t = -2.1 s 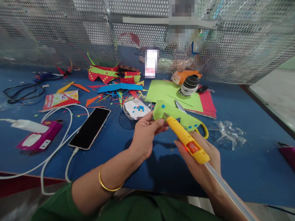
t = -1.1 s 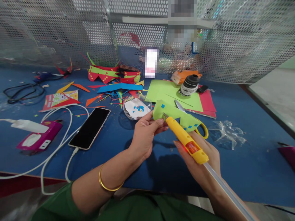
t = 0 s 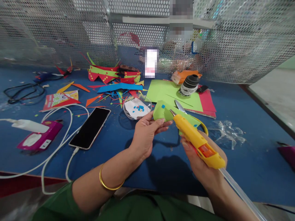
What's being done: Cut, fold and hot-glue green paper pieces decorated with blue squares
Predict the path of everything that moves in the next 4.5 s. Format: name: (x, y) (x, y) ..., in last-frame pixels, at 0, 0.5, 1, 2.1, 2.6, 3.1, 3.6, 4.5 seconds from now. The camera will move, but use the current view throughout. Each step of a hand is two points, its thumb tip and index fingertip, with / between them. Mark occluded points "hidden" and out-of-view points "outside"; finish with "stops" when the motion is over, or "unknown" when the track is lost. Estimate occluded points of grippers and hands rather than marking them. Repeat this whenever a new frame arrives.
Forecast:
green paper glasses cutout with blue squares: (173, 112) (178, 112) (157, 93) (112, 82) (115, 82) (112, 81) (134, 93) (173, 115)
yellow hot glue gun: (197, 141) (208, 128) (233, 126) (236, 129) stops
left hand: (169, 119)/(165, 111) (166, 117)/(163, 111) (142, 104)/(138, 98) (103, 95)/(99, 89) (105, 96)/(102, 88) (104, 96)/(100, 91) (125, 102)/(122, 97) (161, 121)/(150, 120)
right hand: (180, 140)/(184, 141) (192, 134)/(198, 129) (233, 132)/(233, 133) (134, 112)/(134, 114) (134, 111)/(134, 114) (132, 103)/(139, 107) (147, 117)/(150, 121) (175, 113)/(174, 117)

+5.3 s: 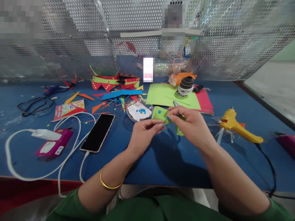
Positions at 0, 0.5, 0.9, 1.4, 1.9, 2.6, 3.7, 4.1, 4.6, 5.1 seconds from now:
left hand: (165, 124)/(165, 122) (163, 123)/(161, 122) (163, 123)/(162, 124) (165, 126)/(165, 125) (163, 120)/(162, 121) (162, 120)/(161, 120) (160, 119)/(158, 121) (161, 121)/(159, 120) stops
right hand: (169, 115)/(168, 118) (162, 119)/(161, 120) (164, 118)/(165, 121) (169, 116)/(170, 119) (168, 116)/(168, 120) (164, 118)/(164, 121) (161, 118)/(161, 120) stops

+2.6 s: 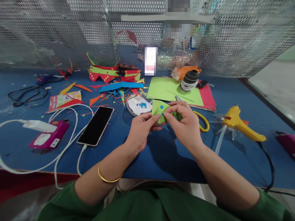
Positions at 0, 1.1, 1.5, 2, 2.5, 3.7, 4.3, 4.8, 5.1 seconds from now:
green paper glasses cutout with blue squares: (164, 109) (163, 109) (163, 108) (164, 109) (164, 109) (165, 114) (168, 113) (172, 106) (170, 105)
small blue paper square: (163, 114) (160, 114) (161, 113) (161, 113) (162, 113) hidden (162, 113) (155, 107) (154, 106)
right hand: (167, 112)/(166, 115) (164, 112)/(164, 114) (165, 113)/(164, 115) (165, 112)/(165, 116) (166, 113)/(163, 116) (169, 111)/(168, 107) (172, 109)/(170, 107) (247, 119)/(250, 112) (244, 128)/(236, 121)

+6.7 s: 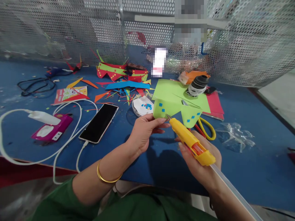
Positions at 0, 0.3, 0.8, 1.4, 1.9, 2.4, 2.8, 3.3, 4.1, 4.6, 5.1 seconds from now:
yellow hot glue gun: (191, 141) (189, 141) (188, 141) (188, 141) (188, 141) (188, 141) (188, 141) (188, 141) (190, 143) (190, 142) (210, 143)
right hand: (180, 142)/(179, 142) (177, 142)/(180, 144) (177, 141)/(182, 147) (177, 141)/(183, 148) (178, 141)/(186, 151) (177, 140)/(184, 148) (177, 141)/(185, 150) (177, 141)/(183, 147) (178, 143)/(184, 149) (177, 141)/(184, 149) (195, 141)/(186, 141)

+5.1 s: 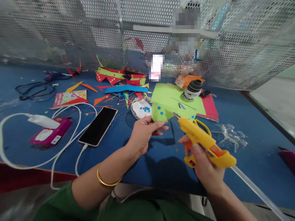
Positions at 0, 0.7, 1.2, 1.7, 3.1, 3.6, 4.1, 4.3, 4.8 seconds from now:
green paper glasses cutout with blue squares: (173, 110) (174, 109) (170, 103) (138, 82) (129, 81) (128, 80) (130, 80) stops
yellow hot glue gun: (205, 143) (283, 131) (233, 129) (227, 123) stops
small blue paper square: (161, 113) (160, 111) (156, 106) (123, 88) (117, 89) (116, 89) (117, 90) stops
left hand: (168, 122)/(166, 118) (166, 119)/(164, 115) (163, 115)/(161, 111) (132, 96)/(130, 94) (126, 96)/(125, 95) (126, 96)/(123, 95) (127, 96)/(125, 95) stops
right hand: (190, 141)/(183, 142) (267, 126)/(255, 129) (233, 133)/(237, 130) (218, 116)/(214, 113) (139, 105)/(142, 106) (144, 104)/(142, 106) (141, 113)/(142, 117) (140, 113)/(141, 116) (138, 113)/(139, 115)

